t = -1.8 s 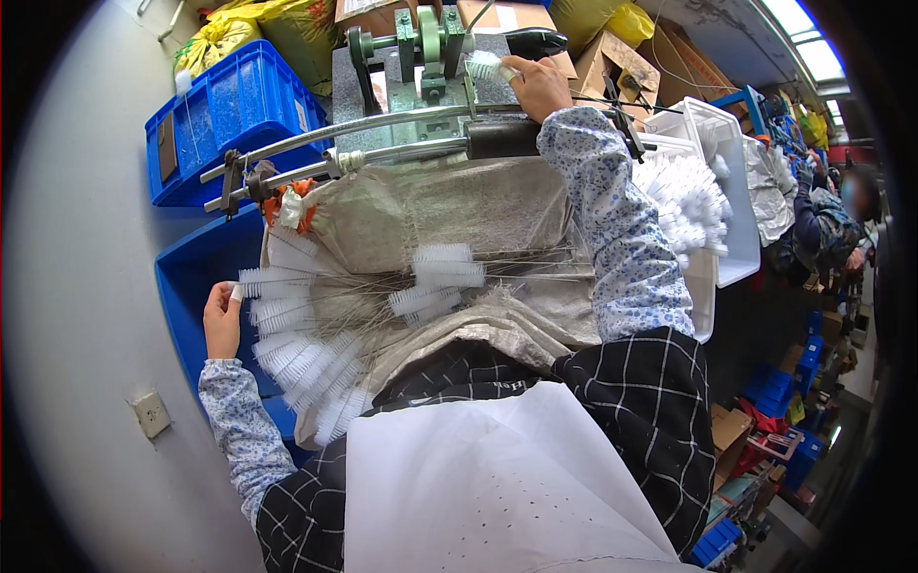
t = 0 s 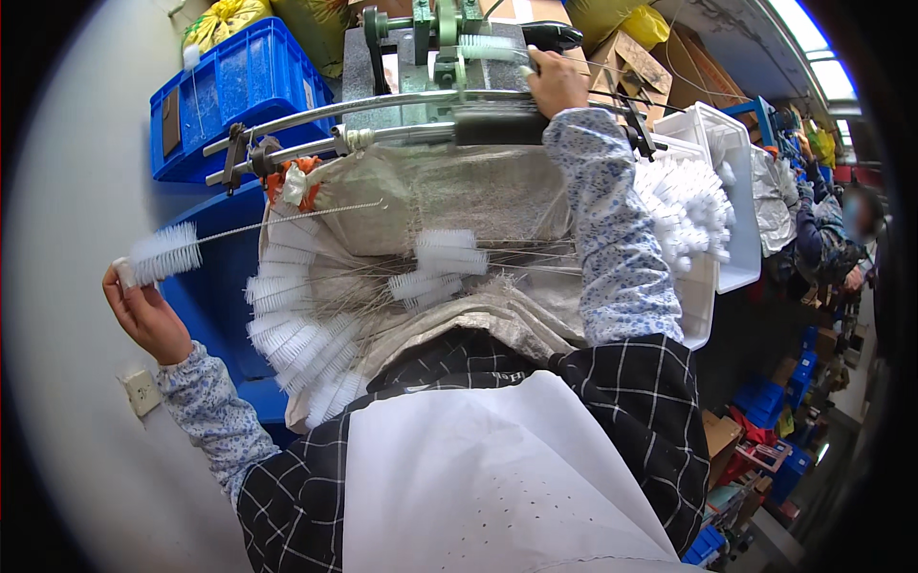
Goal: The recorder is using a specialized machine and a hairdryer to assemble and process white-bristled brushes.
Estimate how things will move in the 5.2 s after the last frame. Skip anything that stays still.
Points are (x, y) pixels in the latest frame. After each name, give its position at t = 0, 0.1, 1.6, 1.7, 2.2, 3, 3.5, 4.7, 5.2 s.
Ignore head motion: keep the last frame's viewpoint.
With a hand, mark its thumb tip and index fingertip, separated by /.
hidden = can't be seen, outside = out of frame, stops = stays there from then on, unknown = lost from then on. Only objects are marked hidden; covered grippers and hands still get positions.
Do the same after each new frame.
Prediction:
white bottle brush: (165, 254) (168, 245) (501, 52) (500, 53) (499, 53) (492, 47) (484, 49) (500, 50) (501, 48)
white bottle brush: hidden hidden (278, 294) (281, 296) (193, 287) (238, 270) hidden hidden hidden
sliding carriage with black grip: (502, 127) (520, 125) stops
left hand: (123, 277)/(121, 256) (127, 272)/(124, 250) (253, 304)/(248, 302) (257, 306)/(252, 307) (159, 304)/(158, 292) (201, 270)/(205, 266) (451, 159)/(435, 154) (259, 287)/(250, 266) (243, 268)/(243, 261)
right hand: (523, 69)/(529, 52) (543, 65)/(547, 50) (527, 64)/(519, 47) (526, 62)/(519, 47) (527, 61)/(513, 46) (517, 53)/(498, 38) (504, 53)/(493, 44) (562, 56)/(550, 48) (535, 73)/(546, 55)

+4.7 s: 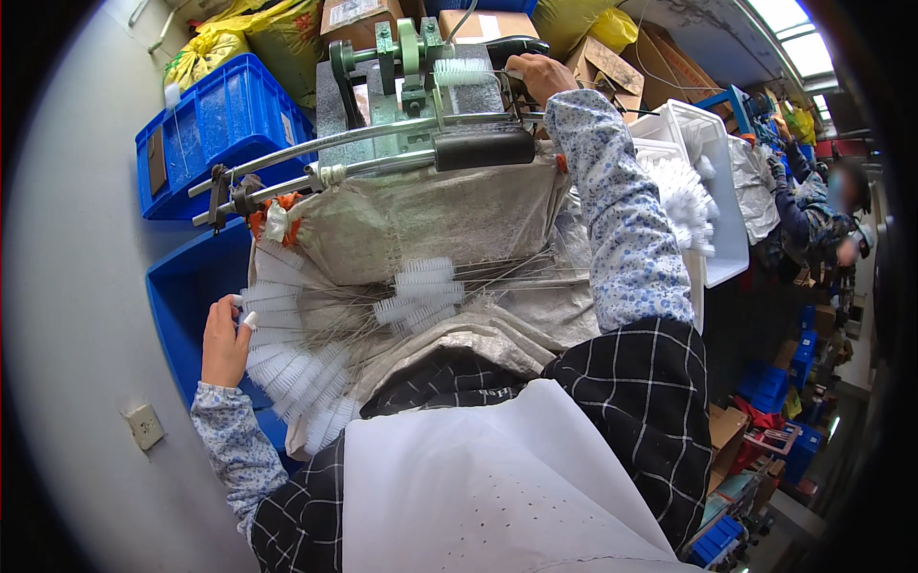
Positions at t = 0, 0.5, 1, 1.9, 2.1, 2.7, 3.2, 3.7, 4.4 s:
white bottle brush: (462, 72) (461, 70) (406, 74) (476, 66) (481, 66) hidden hidden hidden hidden
white bottle brush: hidden hidden (267, 304) (245, 242) (300, 239) (410, 231) (465, 75) stops
sliding carriage with black grip: (483, 149) (483, 146) (416, 154) (483, 147) stops
left hand: (250, 323)/(240, 303) (234, 305)/(234, 299) (236, 306)/(236, 308) (198, 242)/(205, 229) (248, 224)/(259, 218) (368, 224)/(371, 221) (325, 329)/(319, 293) (275, 322)/(268, 294) (252, 390)/(254, 391)
right hand: (523, 71)/(510, 64) (497, 91)/(506, 72) (449, 92)/(453, 72) (537, 68)/(533, 59) (543, 71)/(533, 63) (457, 241)/(441, 227) (496, 85)/(485, 69) (495, 82)/(480, 67) (499, 87)/(506, 67)

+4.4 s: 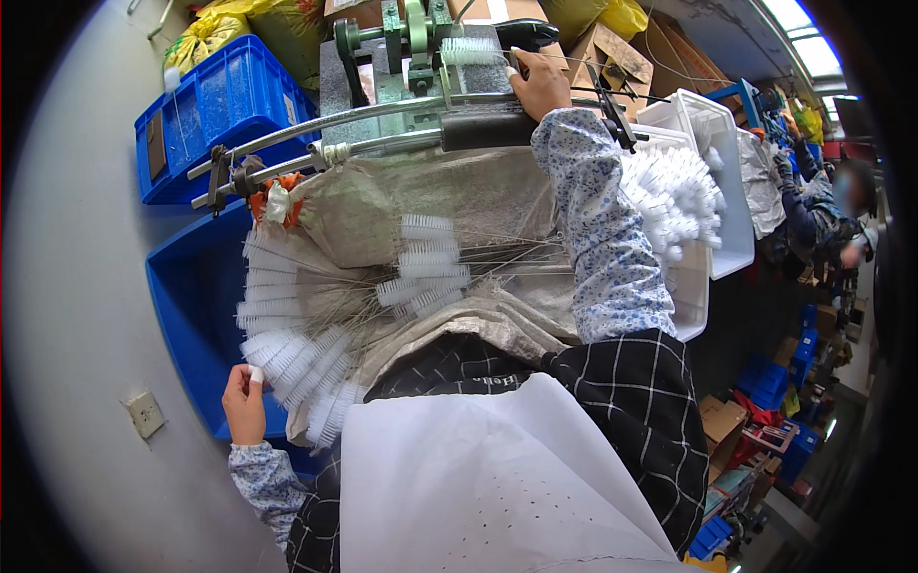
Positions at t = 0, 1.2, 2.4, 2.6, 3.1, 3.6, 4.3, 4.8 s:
white bottle brush: (284, 361) (233, 251) (395, 242) (393, 254) (474, 55) (483, 48) (456, 50) (393, 55)
white bottle brush: hidden hidden hidden hidden (292, 371) (276, 296) (135, 394) (222, 330)
sliding carriage with black grip: (489, 130) (496, 128) (496, 128) (496, 128) (496, 128) (496, 128) (473, 126) (401, 135)
left hand: (253, 375)/(256, 376) (175, 280)/(172, 258) (344, 264)/(340, 247) (327, 321)/(334, 309) (264, 386)/(267, 369) (259, 310)/(253, 301) (116, 413)/(102, 394) (171, 353)/(161, 328)
right hand: (510, 70)/(517, 50) (547, 50)/(545, 37) (475, 233)/(451, 224) (434, 227)/(415, 218) (498, 64)/(495, 49) (514, 56)/(497, 39) (500, 68)/(506, 49) (441, 72)/(444, 52)

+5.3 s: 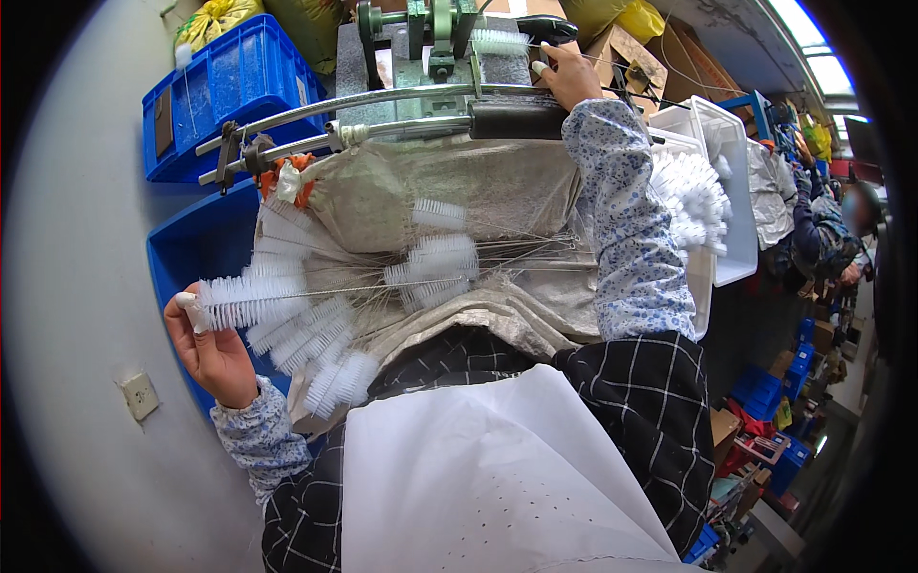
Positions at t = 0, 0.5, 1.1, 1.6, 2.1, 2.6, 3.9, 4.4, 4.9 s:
white bottle brush: (499, 44) (497, 44) (523, 43) (619, 125) (657, 122) (662, 159) (616, 169) (546, 181) (521, 170)
white bottle brush: (244, 301) (215, 330) hidden hidden hidden hidden hidden hidden hidden
small black snips: hidden hidden hidden hidden (579, 152) (594, 174) (683, 251) (583, 250) (587, 185)
left hand: (192, 322)/(184, 295) (185, 344)/(182, 326) (267, 297)/(255, 263) (569, 245)/(573, 243) (577, 266)/(585, 259) (582, 276)/(597, 293) (557, 303)/(565, 304) (502, 308)/(511, 299) (493, 310)/(496, 304)
right hand: (541, 65)/(544, 47) (566, 55)/(550, 42) (587, 54)/(575, 44) (607, 191)/(589, 180) (587, 149)/(579, 156) (603, 173)/(597, 167) (725, 264)/(720, 244) (599, 239)/(591, 232) (595, 171)/(589, 184)

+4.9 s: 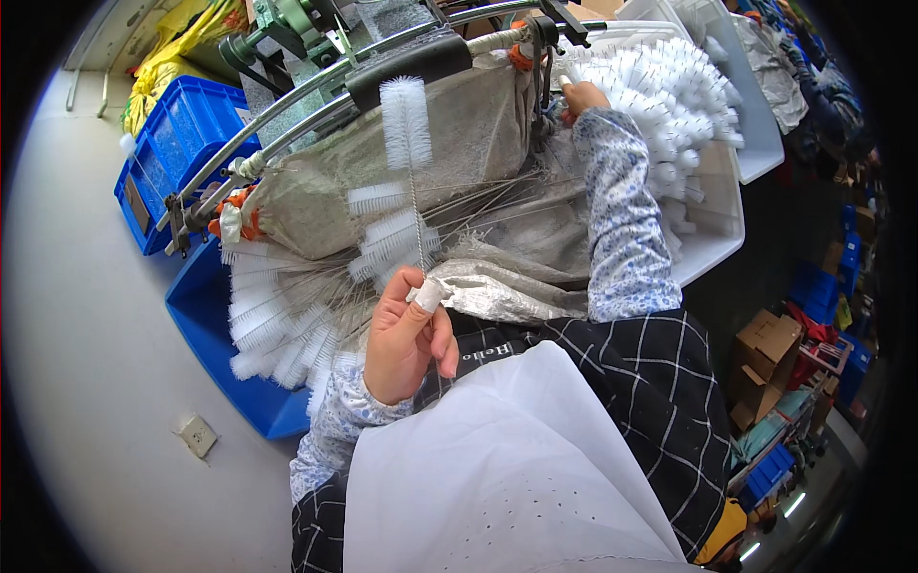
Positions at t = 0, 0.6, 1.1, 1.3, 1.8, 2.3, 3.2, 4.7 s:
white bottle brush: (406, 123) (421, 138) (405, 117) (413, 112) (426, 112) (436, 115) (438, 116) hidden
small black snips: (559, 103) (567, 77) (495, 156) (466, 175) (464, 165) (471, 167) (489, 167) hidden
bunch of white bottle brushes: (275, 327) (275, 327) (275, 327) (275, 327) (275, 327) (275, 327) (275, 327) (300, 335)
left hand: (425, 291)/(430, 282) (419, 295)/(434, 298) (427, 290)/(434, 289) (432, 287)/(437, 286) (440, 289)/(444, 290) (446, 289)/(448, 289) (448, 291)/(454, 290) (341, 399)/(340, 379)
right hand: (561, 85)/(562, 101) (567, 92)/(577, 86) (483, 176)/(492, 120) (463, 193)/(462, 144) (472, 179)/(469, 144) (467, 183)/(474, 155) (481, 182)/(491, 149) (330, 319)/(313, 314)

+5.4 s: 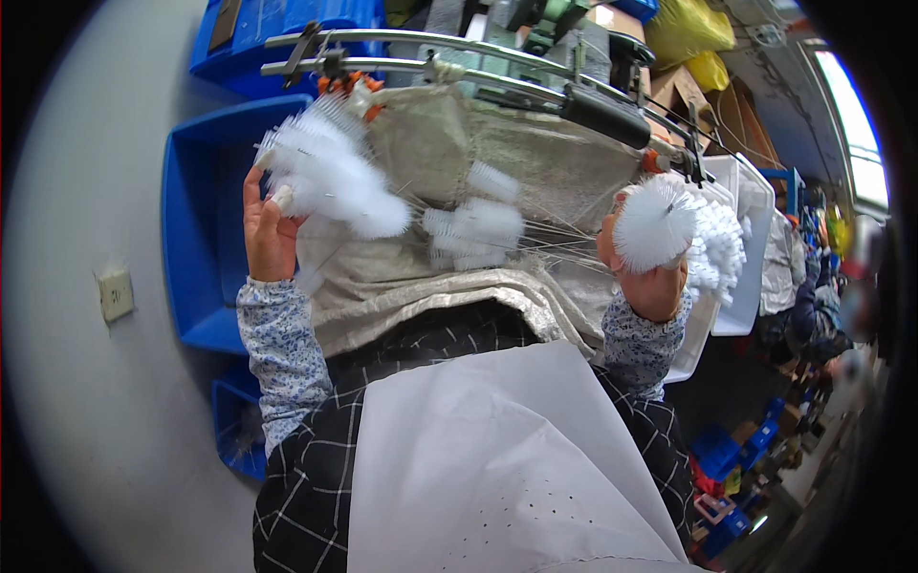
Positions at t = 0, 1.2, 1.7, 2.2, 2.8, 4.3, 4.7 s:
white bottle brush: (656, 222) (586, 40) (583, 41) (591, 44) (513, 14) hidden hidden
white bottle brush: hidden (282, 289) (283, 284) (177, 302) (131, 304) (469, 153) (598, 49)
bunch of white bottle brushes: (330, 175) (303, 215) stops
sliding carriage with black grip: (607, 116) (607, 116) (607, 116) (599, 118) (507, 87) (600, 116) (600, 116)
left hand: (271, 202)/(267, 160) (256, 302)/(265, 298) (265, 277)/(271, 271) (150, 318)/(155, 308) (98, 326)/(98, 296) (404, 138)/(411, 127) (255, 231)/(248, 223)
right hand: (673, 241)/(625, 196) (611, 62)/(599, 43) (609, 60)/(593, 36) (621, 85)/(635, 66) (550, 46)/(557, 34) (563, 200)/(547, 172) (624, 72)/(617, 53)

